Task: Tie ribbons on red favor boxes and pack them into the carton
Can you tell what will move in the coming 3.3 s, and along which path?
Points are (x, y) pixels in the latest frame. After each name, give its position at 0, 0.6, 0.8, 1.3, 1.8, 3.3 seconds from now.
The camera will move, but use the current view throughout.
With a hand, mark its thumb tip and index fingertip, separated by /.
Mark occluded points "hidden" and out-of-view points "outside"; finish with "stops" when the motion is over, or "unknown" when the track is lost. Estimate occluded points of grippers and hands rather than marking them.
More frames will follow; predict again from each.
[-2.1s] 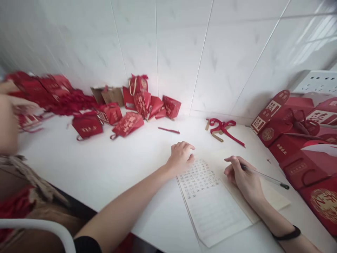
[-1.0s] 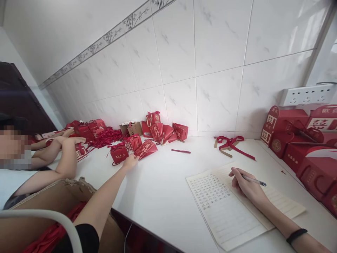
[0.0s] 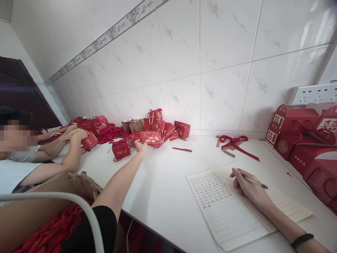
clear pen with black cap: (254, 182) (190, 211) (168, 213) (157, 217) (157, 213) (164, 211)
red favor box with gold characters: hidden (151, 213) (138, 224) (121, 232) (125, 229) (128, 228)
right hand: (231, 168)/(232, 179) (177, 186)/(178, 180) (158, 193)/(159, 189) (150, 196)/(150, 193) (151, 191)/(149, 189) (152, 188)/(156, 190)

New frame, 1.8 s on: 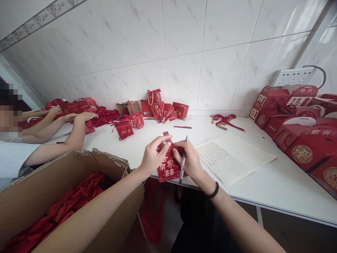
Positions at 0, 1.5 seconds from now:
left hand: (169, 143)/(172, 138) (167, 150)/(172, 135)

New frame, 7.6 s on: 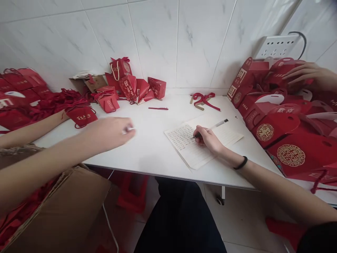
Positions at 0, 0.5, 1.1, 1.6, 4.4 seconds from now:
clear pen with black cap: (212, 129) (217, 134) (210, 134) (210, 132) (224, 127)
left hand: (142, 132)/(139, 131) (184, 130)/(185, 131) stops
right hand: (195, 124)/(195, 136) (191, 131)/(198, 136) (190, 139)/(199, 141) (190, 138)/(200, 141) (210, 125)/(215, 133)

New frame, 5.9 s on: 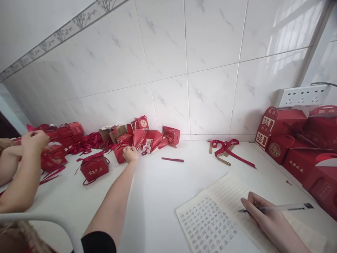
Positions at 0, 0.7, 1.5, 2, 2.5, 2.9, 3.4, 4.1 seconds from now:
clear pen with black cap: (278, 208) (297, 221) (293, 222) outside outside outside outside outside
red favor box with gold characters: (138, 138) (134, 146) (128, 158) outside outside outside outside outside
right hand: (240, 198)/(258, 216) (256, 201)/(265, 216) (253, 202)/(262, 216) outside outside outside outside outside

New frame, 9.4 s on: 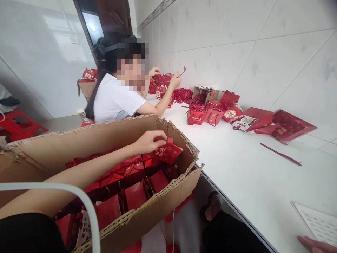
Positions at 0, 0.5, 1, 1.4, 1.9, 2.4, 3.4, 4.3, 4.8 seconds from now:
red favor box with gold characters: (167, 151) (170, 173) (175, 163) hidden hidden hidden hidden hidden hidden
left hand: (166, 142)/(166, 143) (172, 160)/(175, 161) (170, 140)/(177, 124) outside outside outside outside (319, 176)/(328, 175) (254, 136)/(255, 131)

